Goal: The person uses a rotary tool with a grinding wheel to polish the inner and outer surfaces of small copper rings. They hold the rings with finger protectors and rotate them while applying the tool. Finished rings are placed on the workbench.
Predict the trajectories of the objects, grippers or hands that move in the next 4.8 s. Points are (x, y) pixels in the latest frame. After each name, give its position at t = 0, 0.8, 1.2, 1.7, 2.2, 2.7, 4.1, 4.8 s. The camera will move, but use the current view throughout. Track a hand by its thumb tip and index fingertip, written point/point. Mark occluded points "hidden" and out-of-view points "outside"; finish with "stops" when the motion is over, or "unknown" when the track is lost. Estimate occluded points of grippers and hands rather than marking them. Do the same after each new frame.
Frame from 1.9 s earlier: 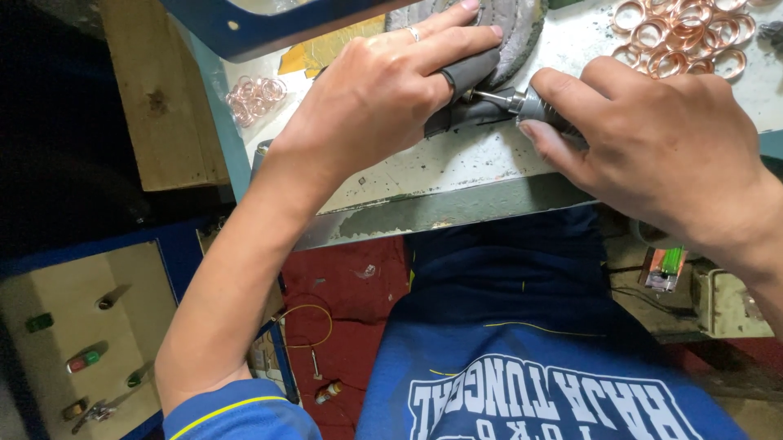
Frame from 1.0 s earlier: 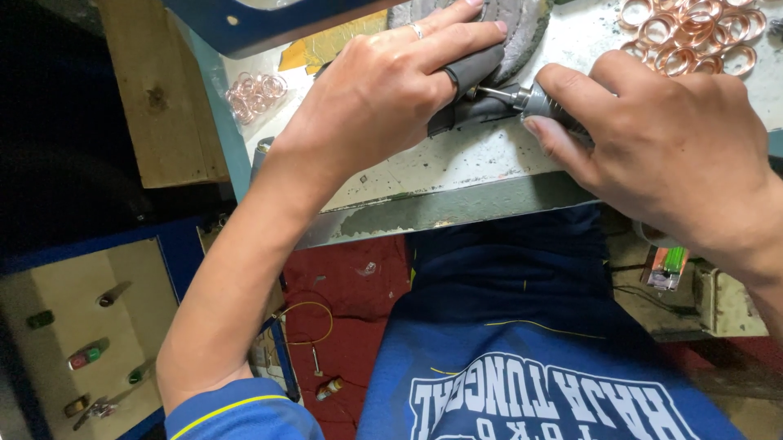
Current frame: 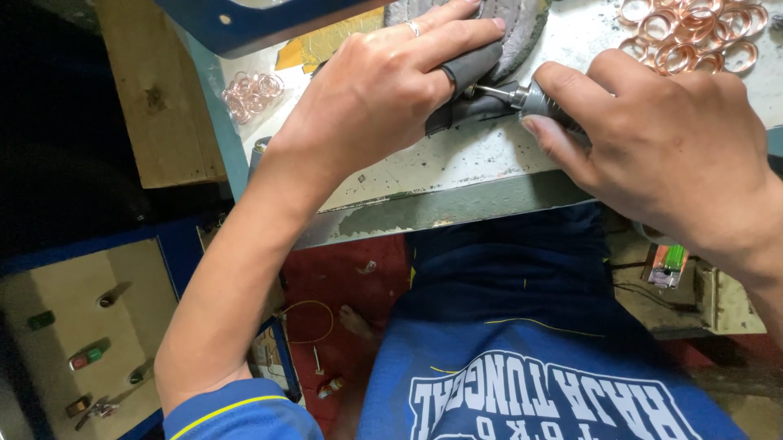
rotary tool with grinding wheel: (540, 101) (542, 99) (543, 98) (546, 100) (623, 97) (606, 109) (606, 105) (609, 101)
copper ring: (470, 90) (470, 89) (470, 87) (471, 86) (437, 103) (403, 121) (377, 139) (367, 125)
left hand: (423, 74)/(412, 112) (417, 72)/(410, 107) (419, 68)/(411, 108) (419, 72)/(421, 101) (424, 62)/(420, 105) (345, 112)/(355, 153) (398, 214)/(364, 151) (340, 186)/(338, 214)
right hand: (534, 122)/(558, 78) (537, 124)/(556, 74) (536, 123)/(555, 73) (543, 124)/(556, 74) (608, 118)/(614, 60) (596, 130)/(602, 73) (595, 121)/(602, 71) (599, 118)/(605, 69)

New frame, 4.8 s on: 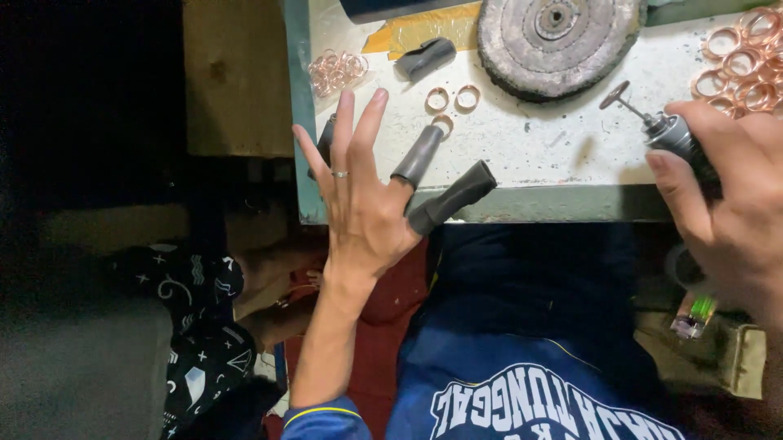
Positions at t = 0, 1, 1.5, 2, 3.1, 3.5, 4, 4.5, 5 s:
rotary tool with grinding wheel: (674, 138) (677, 137) (743, 137) outside (678, 55) (613, 17) (607, 20) (600, 31) (603, 31)
left hand: (411, 173)/(398, 201) (434, 184)/(426, 141) (413, 187)/(430, 190) (452, 170)/(446, 146) (516, 136)/(492, 71) (458, 115)/(472, 109) (487, 124)/(485, 126) (521, 103)/(533, 81) (515, 108)/(556, 58)
right hand: (662, 152)/(674, 108) (663, 152)/(680, 103) (706, 159)/(744, 99) (774, 106)/outside (654, 84)/(674, 50) (573, 67)/(586, 55) (557, 76)/(578, 46) (557, 82)/(591, 41) (560, 83)/(588, 51)

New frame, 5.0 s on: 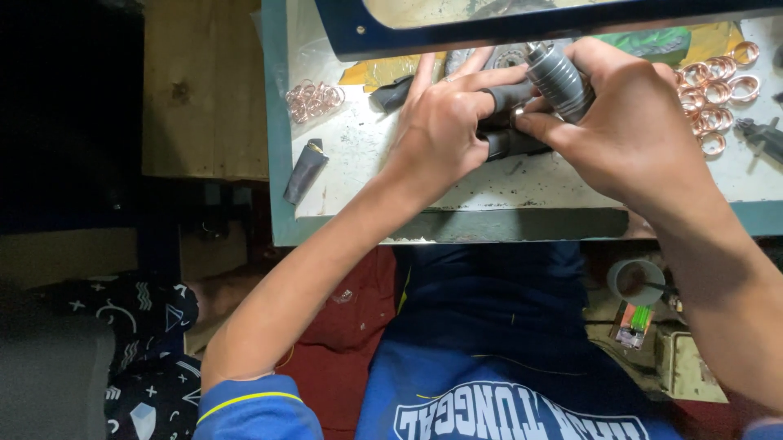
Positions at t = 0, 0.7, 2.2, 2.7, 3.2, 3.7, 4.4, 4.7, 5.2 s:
rotary tool with grinding wheel: (557, 79) (559, 66) (536, 127) (540, 135) (556, 175) (562, 160) (586, 168) (590, 181) (586, 184)
copper ring: (519, 116) hidden (534, 102) stops
left hand: (484, 140)/(519, 99) (512, 198)/(507, 96) (481, 221)/(492, 168) (492, 237)/(512, 157) (427, 238)/(496, 205) (436, 220)/(438, 221) (489, 199)/(477, 171) (525, 209)/(528, 142) (512, 202)/(504, 156)
right hand: (523, 120)/(545, 95) (518, 96)/(546, 81) (504, 177)/(498, 162) (497, 189)/(497, 138) (524, 220)/(507, 189) (526, 212)/(511, 161) (540, 210)/(539, 176) (541, 222)/(540, 185) (545, 213)/(545, 178)

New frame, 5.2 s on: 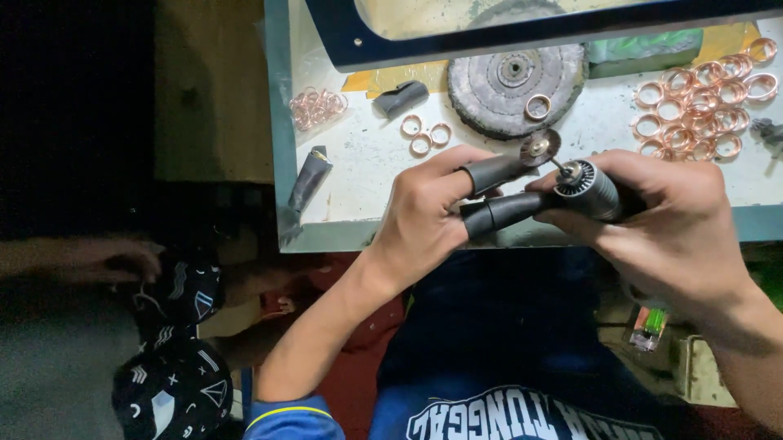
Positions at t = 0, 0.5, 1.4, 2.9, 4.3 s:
rotary tool with grinding wheel: (589, 191) (596, 158) (567, 81) (705, 94) (617, 166)
copper ring: (537, 108) (537, 108) (527, 104) (515, 128) (516, 130)
left hand: (513, 209)/(505, 163) (453, 182)/(452, 170) (431, 163)/(449, 154) (476, 130)/(443, 152) (449, 129)/(444, 127)
right hand: (547, 220)/(547, 185) (577, 170)/(595, 140) (532, 97)/(571, 96) (681, 98)/(732, 61) (599, 181)/(607, 134)

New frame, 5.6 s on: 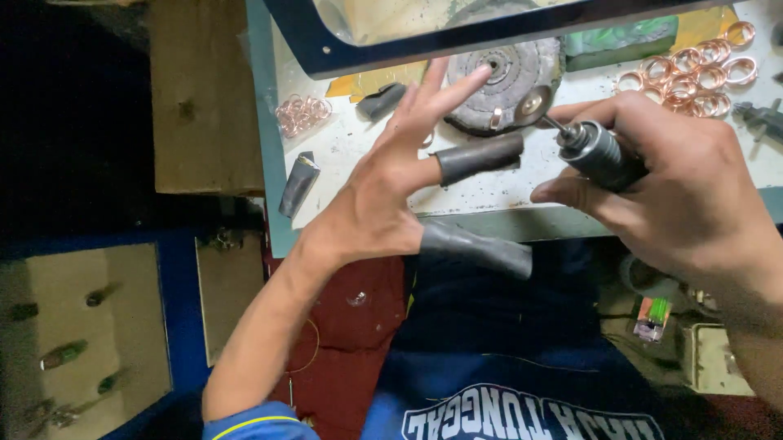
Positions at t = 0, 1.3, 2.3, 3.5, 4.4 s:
rotary tool with grinding wheel: (599, 154) (626, 149) (626, 160) (606, 147) (592, 145)
left hand: (495, 264)/(514, 154) (443, 192)/(511, 155) (517, 180)/(533, 182) (511, 195)/(535, 162) (509, 147)/(524, 69)
right hand: (547, 200)/(562, 119) (540, 185)/(579, 160) (550, 190)/(579, 155) (545, 179)/(551, 129) (582, 163)/(596, 118)

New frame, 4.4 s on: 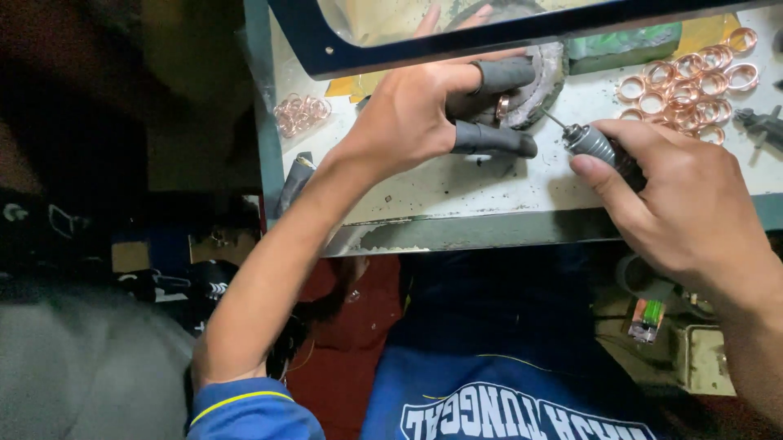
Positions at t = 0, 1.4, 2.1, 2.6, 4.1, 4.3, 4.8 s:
rotary tool with grinding wheel: (596, 148) (643, 107) (559, 146) (553, 143) stops
copper ring: (503, 108) (500, 119) stops
left hand: (513, 148)/(530, 70) (501, 136)/(519, 110) (501, 142)/(528, 113) (496, 138)/(517, 107) (504, 143)/(518, 116) stops
right hand: (585, 166)/(600, 120) (624, 121)/(657, 62) (545, 169)/(557, 116) (545, 163)/(561, 120) (548, 167)/(564, 124) stops

